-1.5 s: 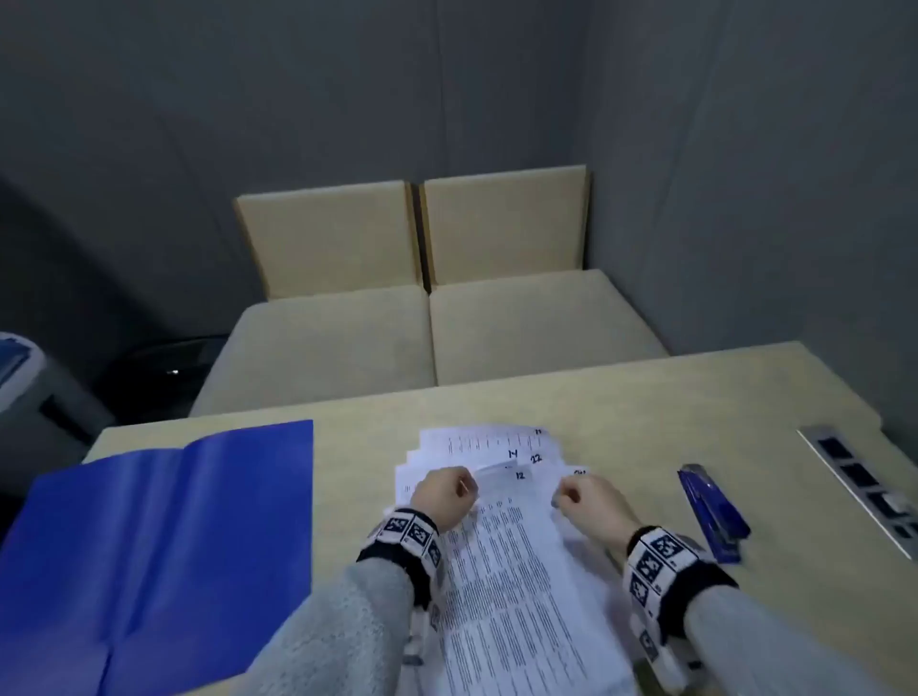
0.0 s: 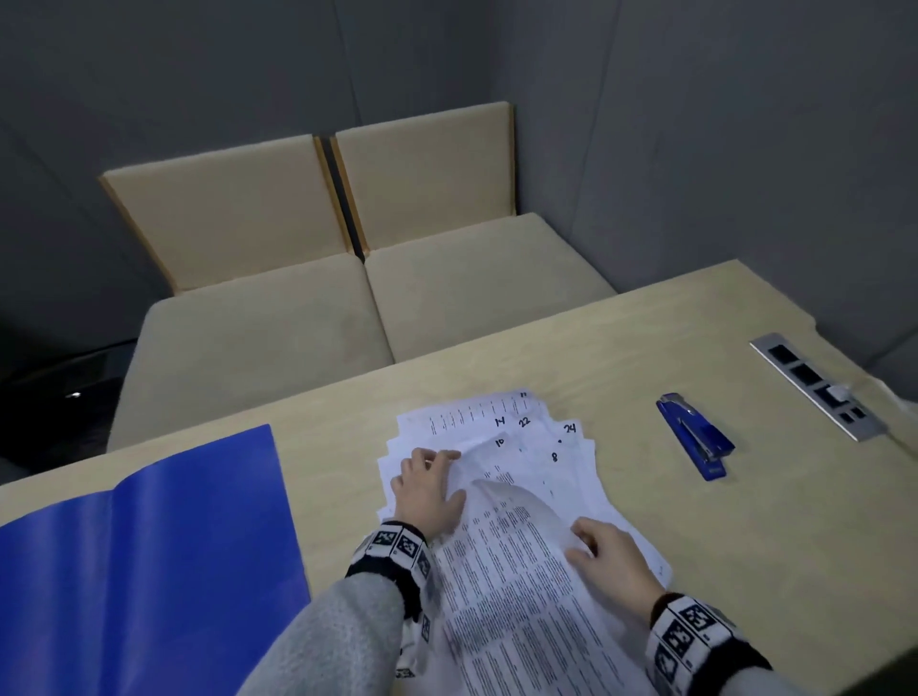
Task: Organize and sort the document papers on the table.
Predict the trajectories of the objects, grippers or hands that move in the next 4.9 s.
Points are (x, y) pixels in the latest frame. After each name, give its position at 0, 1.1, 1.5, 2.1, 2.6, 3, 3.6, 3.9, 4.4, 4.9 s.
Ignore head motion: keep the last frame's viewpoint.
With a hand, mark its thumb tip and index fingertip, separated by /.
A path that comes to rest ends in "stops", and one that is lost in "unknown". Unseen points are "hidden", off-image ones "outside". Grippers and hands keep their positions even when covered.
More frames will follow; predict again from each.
stack of numbered printed papers: (519, 545) (520, 551) (514, 549) (522, 550) (519, 543) (518, 542) (519, 526) (517, 532) (525, 536) (525, 539)
printed sheet numbered 2: hidden hidden hidden hidden hidden hidden (533, 447) (531, 450) (556, 443) (617, 483)
left hand: (461, 489)/(456, 453) (502, 474)/(508, 473) (493, 472)/(478, 486) (530, 471)/(527, 475) (516, 470)/(529, 466) (505, 449)/(514, 451) (521, 453)/(505, 467) (516, 466)/(503, 472) (483, 480)/(477, 472) (467, 481)/(467, 479)
right hand: (570, 549)/(585, 555) (548, 501)/(558, 504) (559, 508)/(561, 510) (565, 502)/(574, 491) (569, 505)/(576, 503) (565, 509)/(576, 512) (571, 453)/(571, 445) (562, 458)/(568, 451) (598, 433)/(593, 437) (686, 440)/(676, 434)

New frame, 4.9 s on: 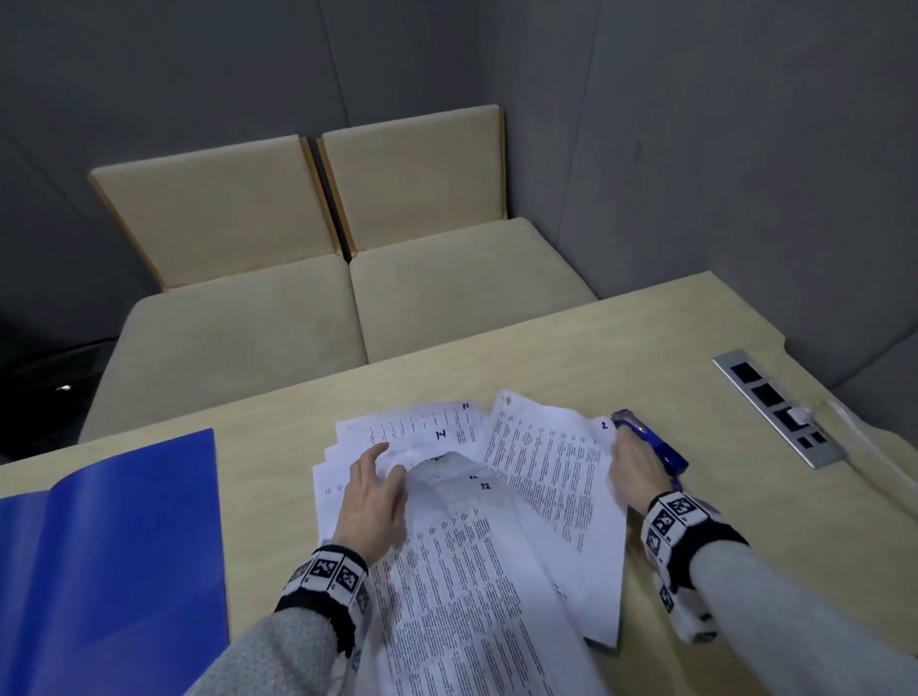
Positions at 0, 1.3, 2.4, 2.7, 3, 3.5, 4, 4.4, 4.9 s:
printed sheet numbered 2: (552, 502) (622, 505) stops
printed sheet numbered 4: hidden hidden hidden (511, 481) (513, 485) (488, 480) (517, 477) (659, 500) (634, 507)
left hand: (399, 494)/(396, 493) (404, 484)/(402, 477) (437, 508)/(441, 496) (431, 525)/(433, 500) (432, 509)/(439, 491) (438, 515)/(443, 509) (425, 503)/(427, 490) (426, 495)/(427, 490) (427, 480)/(418, 487)
right hand: (629, 460)/(619, 453) (572, 443)/(566, 429) (514, 501)/(517, 501) (498, 519)/(501, 514) (525, 469)/(532, 468) (500, 474)/(504, 472) (584, 427)/(596, 408) (679, 389)/(683, 372) (612, 406)/(609, 372)

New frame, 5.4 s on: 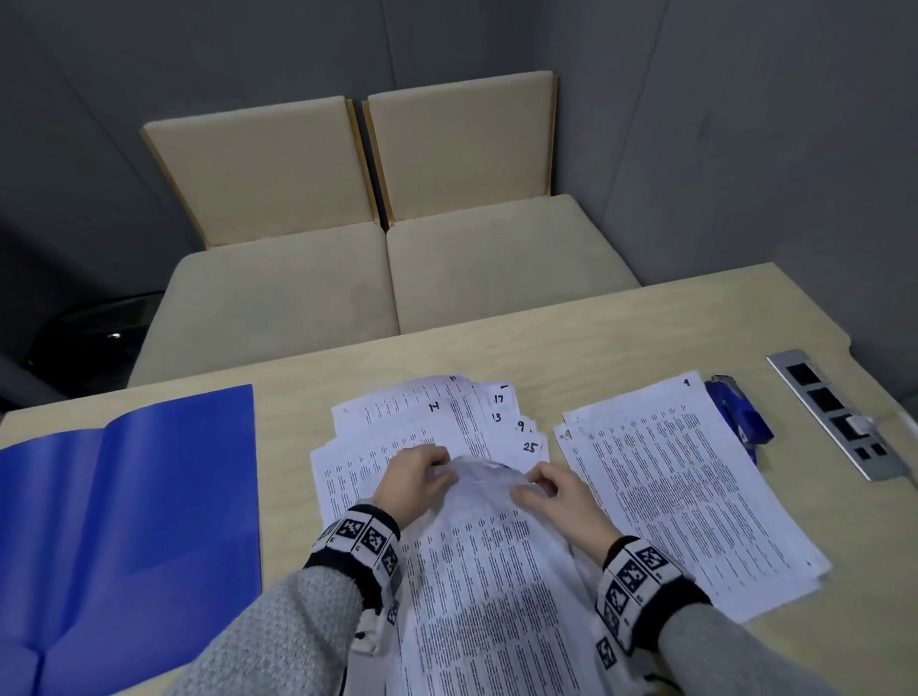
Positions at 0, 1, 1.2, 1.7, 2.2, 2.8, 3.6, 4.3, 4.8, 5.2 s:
stack of numbered printed papers: (470, 542) (468, 539) (469, 536) (459, 527) (454, 526) (453, 526) (457, 527) stops
left hand: (457, 469)/(443, 479) (426, 438)/(419, 402) (436, 444)/(434, 451) (432, 407)/(438, 400) (430, 395)/(436, 389) (437, 436)/(439, 392) (443, 441)/(450, 438) (456, 435)/(447, 452) (446, 406)/(437, 419) (466, 418)/(455, 433)
right hand: (512, 493)/(524, 491) (507, 502)/(514, 504) (500, 494)/(510, 493) (493, 484)/(501, 468) (480, 471)/(482, 476) (483, 476)/(485, 454) (498, 483)/(491, 474) (493, 485)/(492, 472) (490, 477)/(487, 444) (487, 487)/(498, 472)

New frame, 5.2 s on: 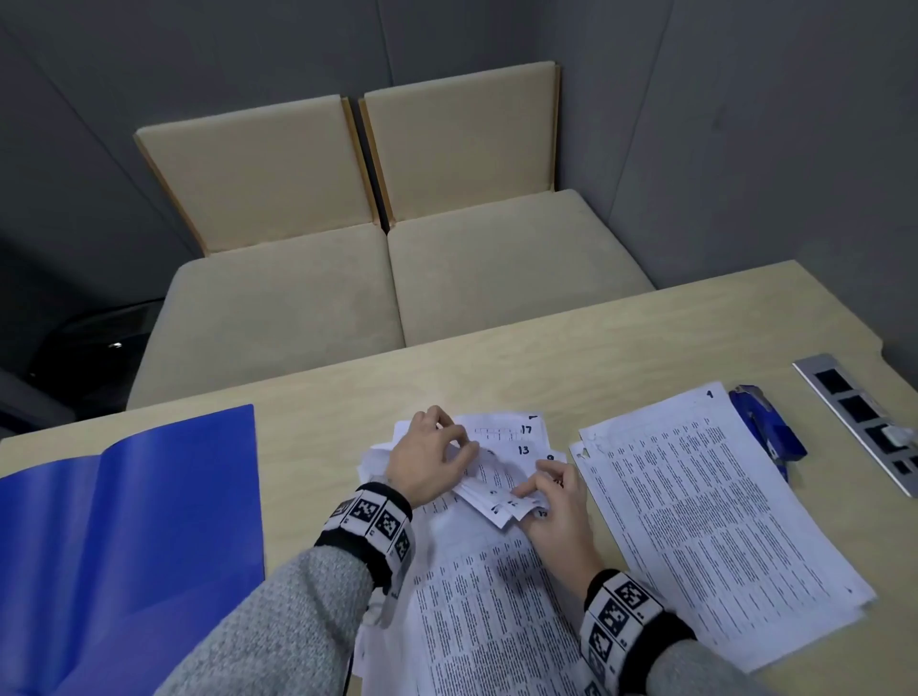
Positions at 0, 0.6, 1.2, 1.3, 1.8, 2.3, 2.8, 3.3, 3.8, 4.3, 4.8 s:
stack of numbered printed papers: (476, 560) (487, 572) (490, 573) (492, 577) (490, 576) (492, 582) (494, 576) (501, 575) (487, 579) (457, 577) (433, 541)
printed sheet numbered 4: (723, 517) (723, 517) (723, 517) (723, 517) (723, 517) (723, 517) (723, 517) (723, 517) (723, 517) (723, 517) (693, 529)
printed sheet numbered 3: hidden hidden hidden hidden (550, 477) (542, 488) (567, 489) (572, 490) (511, 461) (521, 468) (770, 347)
left hand: (478, 442)/(467, 456) (496, 470)/(485, 499) (500, 470)/(509, 452) (501, 473)/(510, 465) (504, 476)/(494, 494) (520, 456)/(501, 467) (485, 447)/(473, 467) (491, 449)/(467, 471) (460, 454)/(440, 483) (439, 449)/(430, 470) (597, 443)/(570, 396)
right hand: (502, 513)/(514, 500) (584, 484)/(574, 485) (539, 506)/(550, 513) (532, 507)/(546, 518) (558, 490)/(564, 488) (556, 505)/(554, 508) (624, 472)/(617, 463) (630, 474)/(641, 477) (537, 465)/(539, 472) (561, 440)/(559, 426) (853, 340)/(857, 338)

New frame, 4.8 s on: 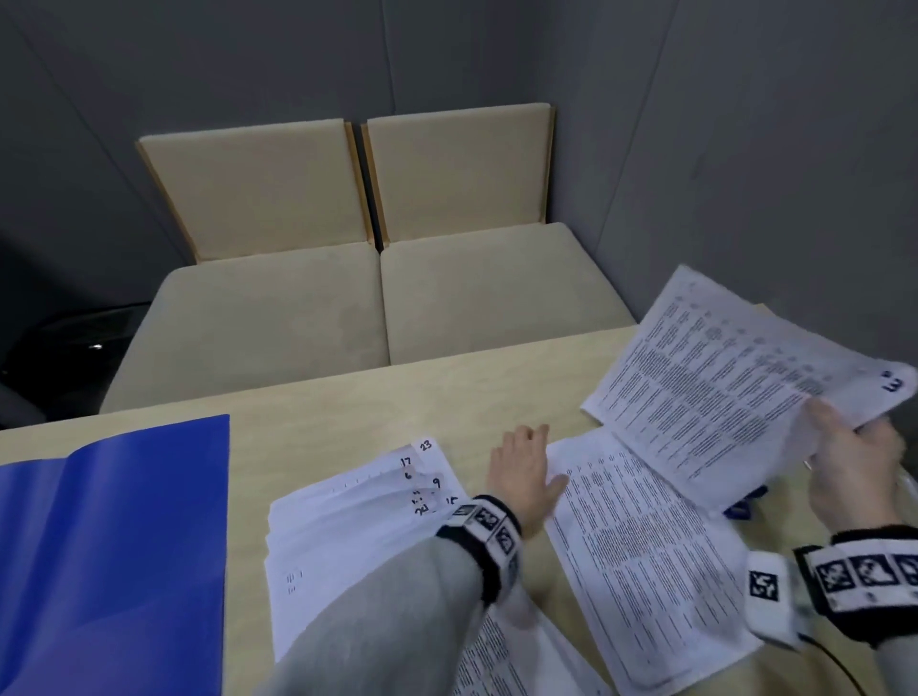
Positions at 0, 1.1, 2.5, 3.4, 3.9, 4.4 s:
stack of numbered printed papers: (402, 552) (402, 552) (372, 632) (342, 633) (338, 633) (342, 643)
printed sheet numbered 3: (732, 385) (614, 462) (597, 433) stops
left hand: (567, 470)/(544, 422) (563, 487)/(570, 483) (383, 545)/(383, 530) (354, 550)/(360, 530) (353, 551)/(352, 540) (346, 561)/(348, 553)
right hand: (803, 383)/(808, 381) (668, 460)/(666, 460) (437, 505)/(435, 533) (428, 528)/(438, 515) (426, 528)/(428, 520) (402, 501)/(407, 516)

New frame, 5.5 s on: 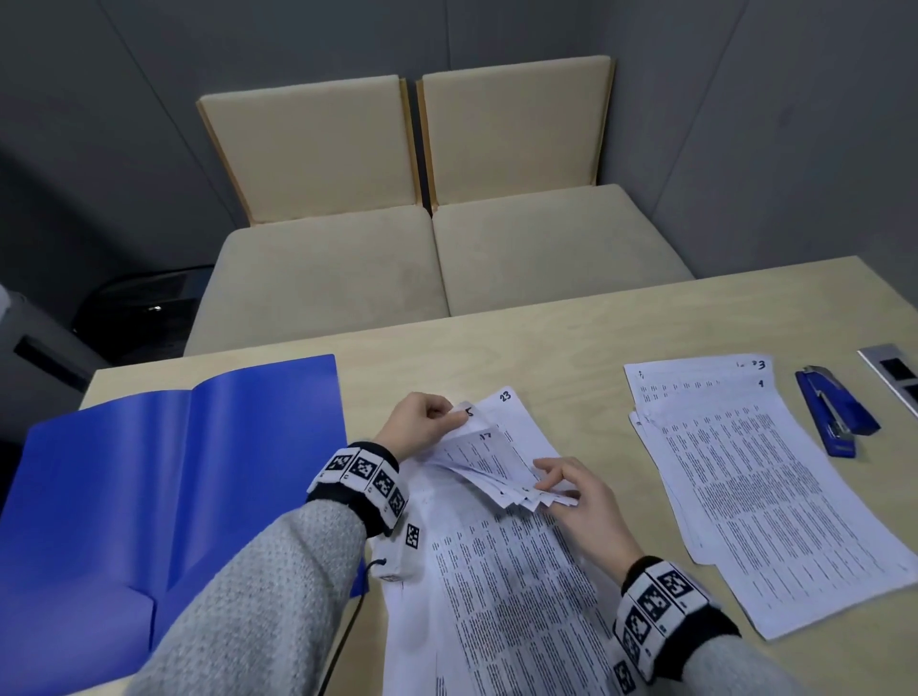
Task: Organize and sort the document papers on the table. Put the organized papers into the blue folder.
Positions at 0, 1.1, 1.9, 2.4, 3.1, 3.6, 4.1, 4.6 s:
printed sheet numbered 5: (456, 423) (401, 371) (273, 438) stops
left hand: (466, 413)/(453, 427) (387, 313)/(398, 312) (417, 365)/(415, 367) (484, 440)/(481, 449) (477, 435)/(484, 438) (480, 439)/(478, 435) (496, 442)/(487, 453) (504, 424)/(494, 442)
right hand: (539, 507)/(543, 497) (530, 490)/(535, 491) (537, 477)/(539, 472) (550, 474)/(553, 470) (551, 480)/(558, 478) (554, 478)/(560, 475) (559, 477)/(566, 461) (558, 468)/(561, 464)

